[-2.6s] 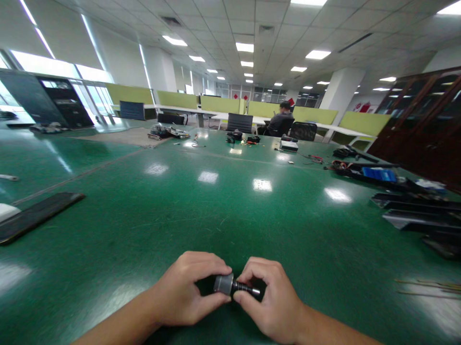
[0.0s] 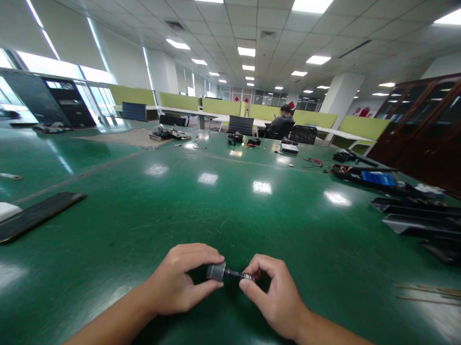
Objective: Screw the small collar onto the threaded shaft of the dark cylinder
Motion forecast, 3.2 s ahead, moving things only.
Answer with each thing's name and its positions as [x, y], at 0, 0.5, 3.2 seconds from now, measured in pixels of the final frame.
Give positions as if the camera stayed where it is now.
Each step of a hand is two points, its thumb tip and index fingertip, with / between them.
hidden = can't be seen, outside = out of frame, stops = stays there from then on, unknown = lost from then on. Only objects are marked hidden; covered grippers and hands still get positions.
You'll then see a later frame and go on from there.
dark cylinder with threaded shaft and collar: [221, 272] [219, 270] [237, 290]
left hand: [218, 281]/[225, 262] [216, 278]/[223, 259] [243, 297]/[248, 286]
right hand: [244, 281]/[247, 285] [243, 279]/[248, 283] [246, 292]/[236, 314]

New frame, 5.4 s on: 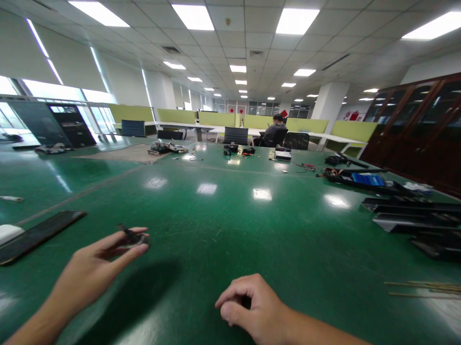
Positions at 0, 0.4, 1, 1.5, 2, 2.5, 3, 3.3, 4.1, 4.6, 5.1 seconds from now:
dark cylinder with threaded shaft and collar: [133, 237] [222, 270] [221, 285] [221, 290] [221, 294] [220, 294] [218, 291] [217, 291] [215, 287] [214, 284] [213, 282]
left hand: [158, 250]/[158, 232] [217, 278]/[225, 259] [218, 294]/[223, 275] [220, 301]/[224, 283] [219, 301]/[224, 287] [217, 302]/[222, 287] [215, 300]/[220, 287] [215, 299]/[219, 286] [212, 294]/[217, 281] [212, 290]/[216, 279] [211, 288]/[214, 275]
right hand: [221, 310]/[217, 309] [244, 293]/[233, 260] [234, 303]/[229, 285] [231, 299]/[231, 294] [231, 300]/[232, 298] [231, 301]/[234, 299] [228, 299]/[233, 298] [230, 298]/[235, 297] [233, 294]/[236, 294] [235, 291]/[237, 293] [235, 289]/[238, 291]

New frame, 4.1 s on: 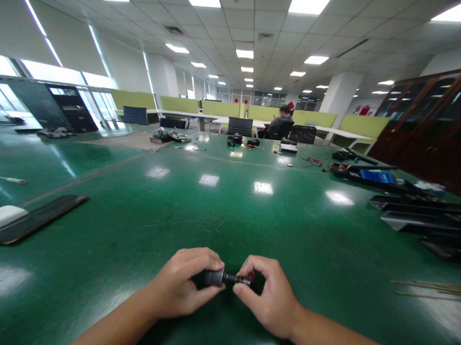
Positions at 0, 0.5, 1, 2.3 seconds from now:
left hand: [217, 284]/[222, 272] [217, 280]/[222, 270] [216, 278]/[219, 266] [213, 275]/[217, 262]

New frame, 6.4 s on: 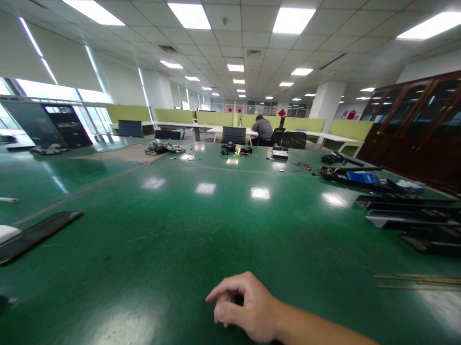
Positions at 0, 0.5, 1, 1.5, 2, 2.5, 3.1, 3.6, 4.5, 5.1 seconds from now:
dark cylinder with threaded shaft and collar: hidden hidden [138, 232] [219, 284] [216, 298] [215, 292] [215, 292] [215, 292] [213, 290] [211, 288]
right hand: [211, 316]/[205, 305] [210, 321]/[205, 305] [219, 297]/[216, 287] [245, 252]/[239, 255] [231, 271]/[228, 288] [225, 297]/[224, 298] [226, 295]/[228, 297] stops

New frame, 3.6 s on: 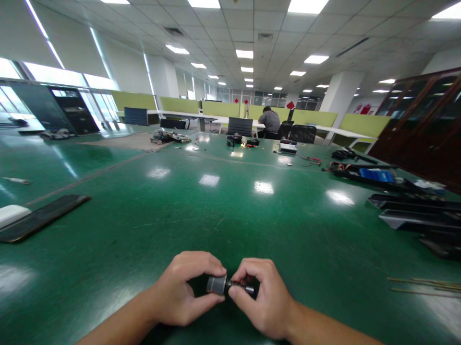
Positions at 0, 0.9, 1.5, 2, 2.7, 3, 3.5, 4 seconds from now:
dark cylinder with threaded shaft and collar: [223, 286] [220, 283] [219, 281] [219, 281] [219, 281] [219, 281] [217, 279] [216, 276]
left hand: [219, 298]/[225, 278] [216, 294]/[223, 274] [215, 292]/[221, 273] [214, 290]/[220, 272] [215, 289]/[220, 272] [216, 289]/[221, 272] [213, 288]/[219, 272] [211, 284]/[216, 268]

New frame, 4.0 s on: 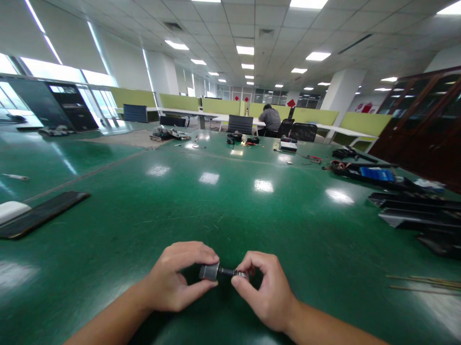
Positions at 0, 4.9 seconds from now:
right hand: [237, 279]/[240, 283] [213, 339]/[207, 308]

